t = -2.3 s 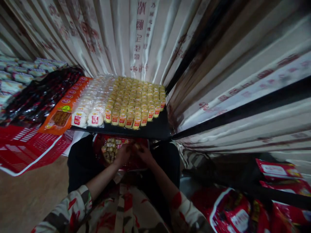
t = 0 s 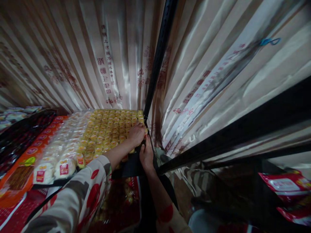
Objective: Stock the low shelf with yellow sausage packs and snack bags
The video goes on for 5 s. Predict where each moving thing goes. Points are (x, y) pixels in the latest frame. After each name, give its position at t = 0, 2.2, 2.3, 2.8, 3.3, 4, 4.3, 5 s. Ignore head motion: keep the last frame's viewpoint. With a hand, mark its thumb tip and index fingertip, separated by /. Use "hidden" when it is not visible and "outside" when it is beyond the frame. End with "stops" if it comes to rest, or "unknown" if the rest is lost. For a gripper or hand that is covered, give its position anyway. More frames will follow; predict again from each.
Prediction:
yellow snack pack with red label: hidden hidden hidden hidden hidden (111, 196) (126, 179) (147, 143)

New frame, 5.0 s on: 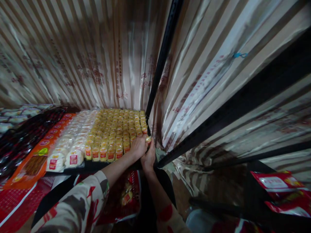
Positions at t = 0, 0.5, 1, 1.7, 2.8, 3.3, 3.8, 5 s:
left hand: (146, 142)/(149, 139) (146, 136)/(149, 135) (144, 141)/(148, 136) (141, 147)/(143, 139) (114, 199)/(119, 194) unknown
right hand: (146, 146)/(152, 138) (146, 144)/(152, 135) (144, 143)/(148, 135) (143, 144)/(148, 135) (121, 193)/(116, 189) (110, 195)/(111, 196) (112, 193)/(112, 190) (138, 171)/(145, 158)

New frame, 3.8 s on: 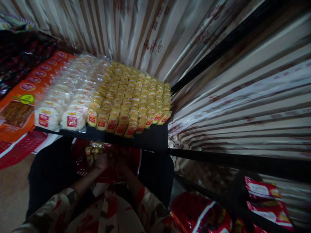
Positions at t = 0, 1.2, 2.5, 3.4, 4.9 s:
yellow snack pack with red label: hidden (155, 149) (158, 122) stops
left hand: (109, 158)/(110, 156) (156, 158)/(158, 145) (156, 138)/(158, 131) (138, 168)/(143, 162) (116, 157)/(115, 154)
right hand: (110, 157)/(111, 155) (151, 157)/(161, 144) (159, 131)/(159, 125) (143, 155)/(137, 151) unknown

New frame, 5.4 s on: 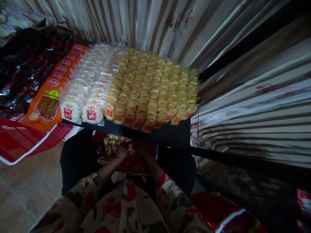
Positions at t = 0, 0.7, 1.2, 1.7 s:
yellow snack pack with red label: hidden (129, 148) (166, 110) (209, 68)

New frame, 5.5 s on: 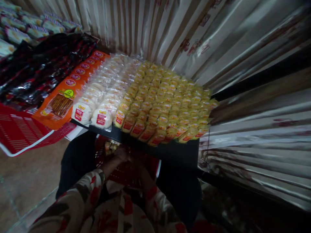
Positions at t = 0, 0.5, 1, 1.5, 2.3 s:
yellow snack pack with red label: hidden hidden (127, 158) (139, 165) (238, 114)

